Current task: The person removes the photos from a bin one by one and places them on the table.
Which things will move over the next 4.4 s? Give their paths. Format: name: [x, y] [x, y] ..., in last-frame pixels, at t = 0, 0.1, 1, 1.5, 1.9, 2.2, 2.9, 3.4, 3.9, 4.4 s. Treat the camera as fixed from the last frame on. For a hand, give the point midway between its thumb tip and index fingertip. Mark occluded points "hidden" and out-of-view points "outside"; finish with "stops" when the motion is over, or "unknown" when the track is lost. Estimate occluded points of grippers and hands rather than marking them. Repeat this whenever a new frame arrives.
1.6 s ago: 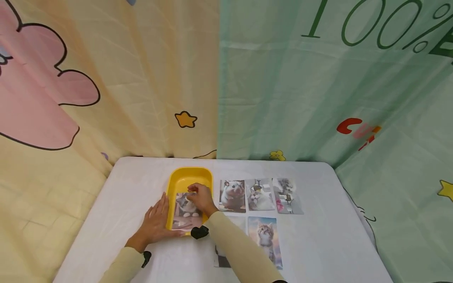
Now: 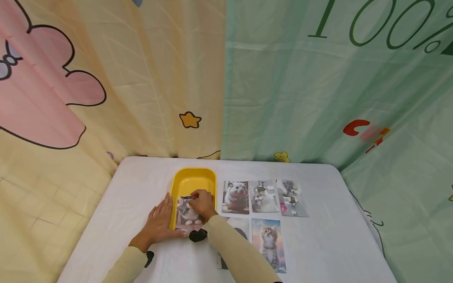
photo of grey and white cat: [190, 214] [190, 214] [191, 211] [218, 196] [270, 209] [300, 232] [303, 244] stops
right hand: [187, 200] [186, 199] [188, 194] [224, 178] [271, 194] [300, 214] [302, 223] [257, 199] [190, 196] [186, 196]

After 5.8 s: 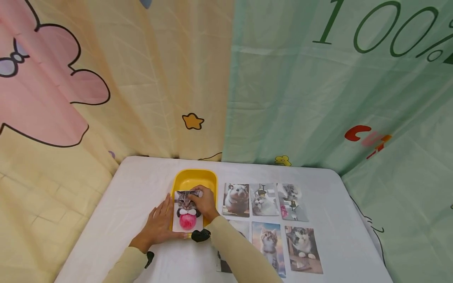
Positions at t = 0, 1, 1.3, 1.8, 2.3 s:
photo of tabby cat with pink ball: [188, 211] [241, 203] [269, 212] [313, 224] [336, 242]
right hand: [187, 194] [245, 186] [272, 196] [317, 205] [336, 224]

